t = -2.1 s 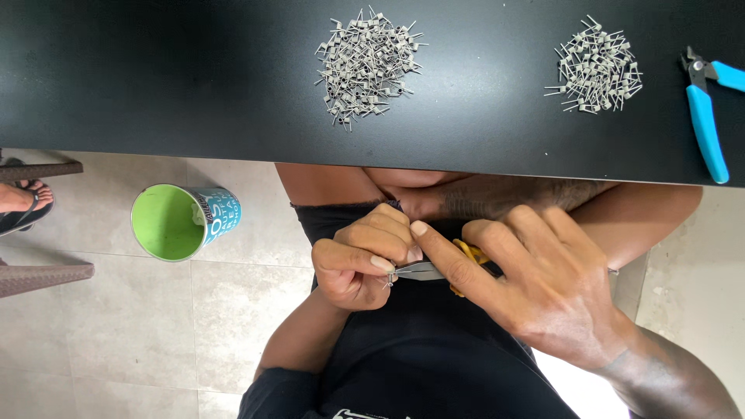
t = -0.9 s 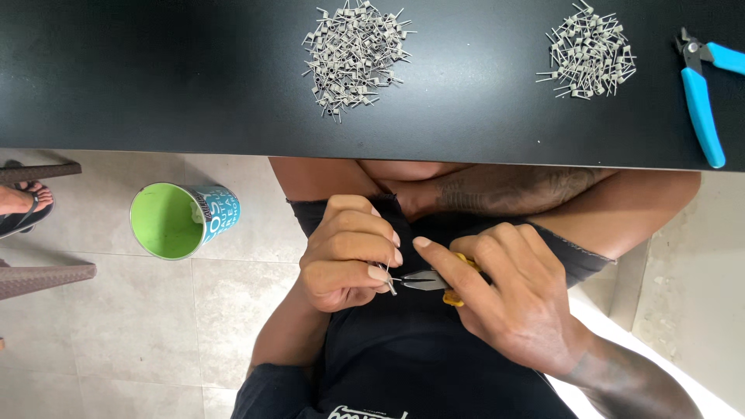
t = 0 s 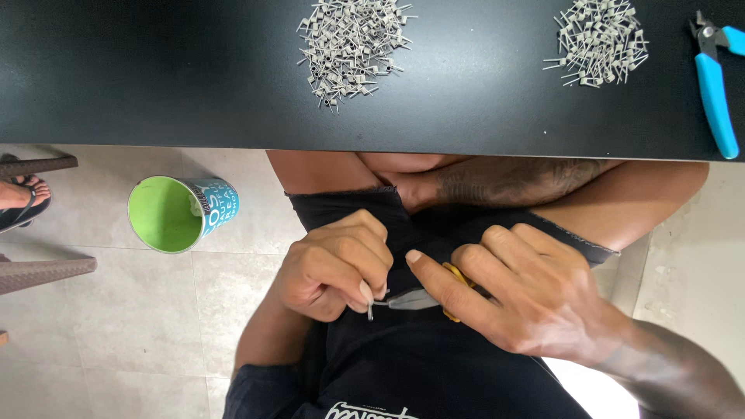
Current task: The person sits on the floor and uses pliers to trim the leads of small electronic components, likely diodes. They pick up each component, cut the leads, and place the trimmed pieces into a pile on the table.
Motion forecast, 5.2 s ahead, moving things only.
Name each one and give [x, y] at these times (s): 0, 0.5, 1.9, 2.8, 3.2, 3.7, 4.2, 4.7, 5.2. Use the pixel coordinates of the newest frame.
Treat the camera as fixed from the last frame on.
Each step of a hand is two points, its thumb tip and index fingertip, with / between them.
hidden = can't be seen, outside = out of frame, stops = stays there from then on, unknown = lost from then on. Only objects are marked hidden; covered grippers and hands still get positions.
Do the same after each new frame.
yellow-handled flat pliers: [448, 293] [459, 304] [439, 248] [452, 252] [565, 229] [671, 202] [541, 99] [452, 127] [554, 227]
wooden-handled metal rod tool: [369, 306] [378, 331] [398, 217] [396, 222] [444, 205] [416, 151] [421, 190] [406, 222] [417, 234]
small gray two-legged component: [372, 303] [383, 325] [411, 214] [408, 219] [450, 206] [504, 109] hidden hidden hidden
left hand: [371, 289]/[366, 300] [370, 316]/[376, 318] [408, 207]/[400, 223] [397, 217]/[396, 233] [451, 190]/[439, 207] [444, 146]/[430, 174] [454, 189]/[445, 197] [450, 238]/[447, 226] [452, 241]/[471, 186]
right hand: [440, 284]/[414, 253] [448, 272]/[428, 274] [416, 253]/[414, 236] [428, 250]/[423, 227] [524, 237]/[513, 197] [628, 172]/[645, 160] [537, 44]/[523, 31] [462, 111]/[417, 97] [471, 209]/[482, 200]

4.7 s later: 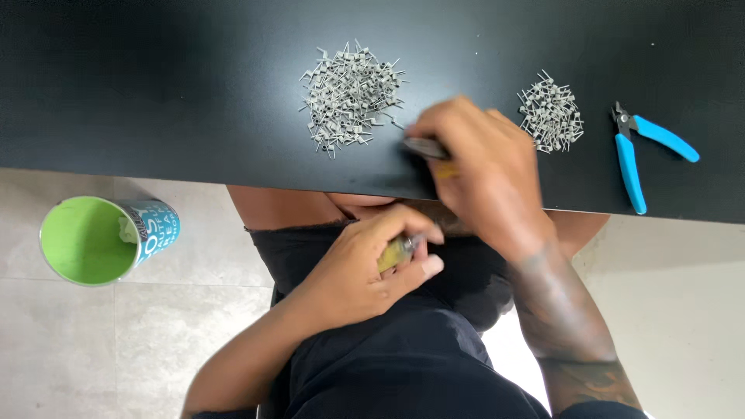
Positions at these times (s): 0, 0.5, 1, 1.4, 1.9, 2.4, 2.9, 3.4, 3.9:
yellow-handled flat pliers: [443, 166] [534, 259] [471, 269] [442, 271] [440, 270] [452, 271] [451, 270] [454, 289] [488, 324]
wooden-handled metal rod tool: [399, 250] [414, 262] [385, 253] [380, 255] [382, 246] [403, 253] [404, 252] [382, 268] hidden
small gray two-legged component: hidden [464, 238] [414, 233] [410, 233] [409, 227] [418, 243] [420, 238] [420, 255] [438, 317]
left hand: [441, 266]/[436, 255] [446, 269]/[464, 220] [412, 253]/[408, 233] [404, 253]/[402, 240] [400, 238]/[404, 228] [405, 252]/[409, 253] [407, 245]/[410, 253] [414, 255]/[415, 280] [425, 285]/[419, 301]
right hand: [451, 153]/[416, 139] [462, 240]/[473, 233] [450, 273]/[449, 233] [420, 267]/[414, 240] [419, 266]/[410, 249] [427, 271]/[421, 253] [426, 269]/[420, 253] [430, 280]/[427, 269] [459, 301]/[450, 284]

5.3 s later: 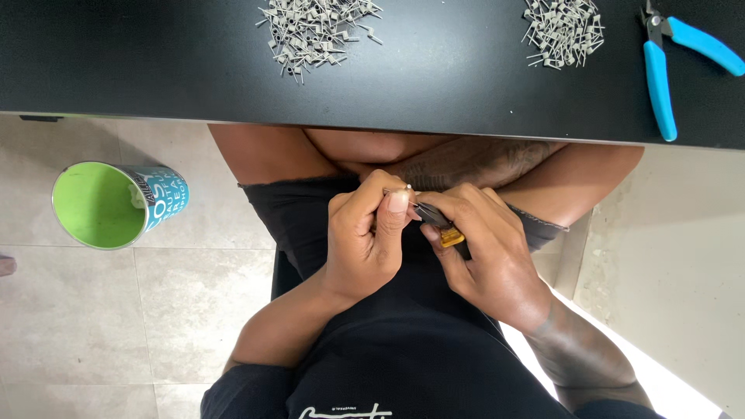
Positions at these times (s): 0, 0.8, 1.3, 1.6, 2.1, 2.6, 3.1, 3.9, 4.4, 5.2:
yellow-handled flat pliers: [449, 234] [466, 224] [467, 227] [463, 218] [460, 211] [444, 239] [423, 251] [425, 249] [426, 249] [424, 262]
wooden-handled metal rod tool: [388, 209] [390, 224] [391, 232] [386, 223] [391, 197] [361, 234] [337, 254] [351, 264] [356, 262] [360, 266]
small gray two-legged component: [410, 193] [413, 198] [413, 204] [402, 190] [396, 190] [371, 234] [343, 251] [355, 260] [361, 259] [362, 262]
left hand: [400, 195]/[412, 209] [399, 181]/[414, 224] [409, 188]/[413, 240] [381, 192]/[400, 196] [392, 198]/[390, 185] [362, 227]/[360, 224] [339, 244]/[327, 240] [347, 257]/[342, 253] [355, 256]/[352, 253] [353, 268]/[357, 262]
right hand: [427, 220]/[416, 204] [440, 209]/[428, 205] [440, 219]/[431, 209] [455, 199]/[425, 189] [464, 199]/[429, 183] [454, 206]/[411, 197] [439, 222]/[388, 207] [408, 237]/[387, 208] [414, 232]/[390, 206] [436, 236]/[393, 219]

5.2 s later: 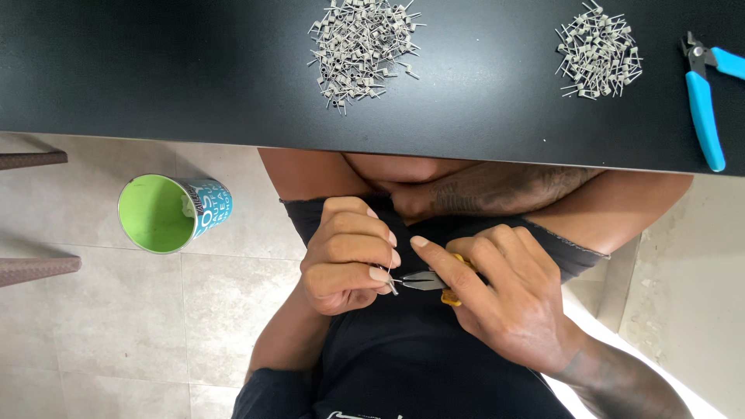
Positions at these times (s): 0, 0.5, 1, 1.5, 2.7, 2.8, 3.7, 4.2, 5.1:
yellow-handled flat pliers: [451, 282] [448, 280] [444, 289] [449, 300] [438, 251] [437, 252] [433, 256] [546, 234] [562, 117]
wooden-handled metal rod tool: [389, 282] [390, 279] [370, 293] [374, 326] [394, 218] [396, 217] [380, 221] [437, 204] [408, 207]
small gray two-legged component: [390, 278] [391, 276] [374, 290] [379, 321] [413, 214] [414, 214] [397, 219] [446, 205] hidden
left hand: [382, 283]/[385, 278] [379, 274]/[381, 272] [364, 278]/[362, 284] [366, 309]/[371, 313] [408, 205]/[398, 224] [406, 209]/[397, 224] [383, 217]/[377, 231] [448, 190]/[431, 206] [436, 200]/[435, 209]
right hand: [463, 256]/[422, 238] [455, 256]/[417, 238] [435, 260]/[408, 246] [440, 263]/[417, 265] [413, 256]/[411, 231] [412, 254]/[410, 234] [409, 256]/[401, 235] [503, 238]/[491, 206] [533, 96]/[536, 97]

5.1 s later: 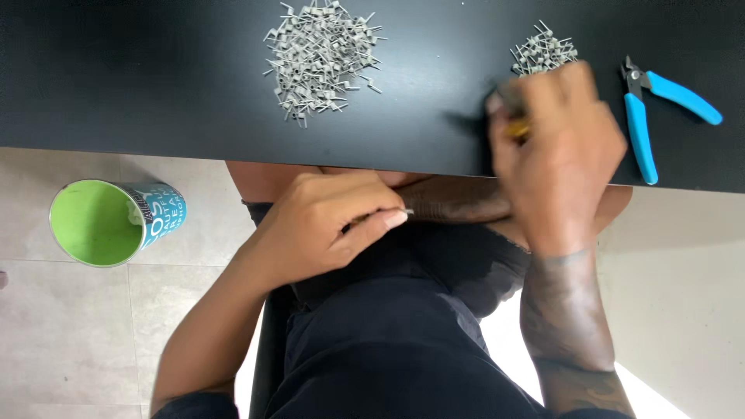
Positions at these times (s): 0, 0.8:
yellow-handled flat pliers: [516, 127] [508, 206]
small gray two-legged component: [371, 84] [429, 177]
left hand: [398, 210]/[397, 218] [405, 215]/[422, 167]
right hand: [489, 106]/[492, 107] [443, 167]/[435, 162]

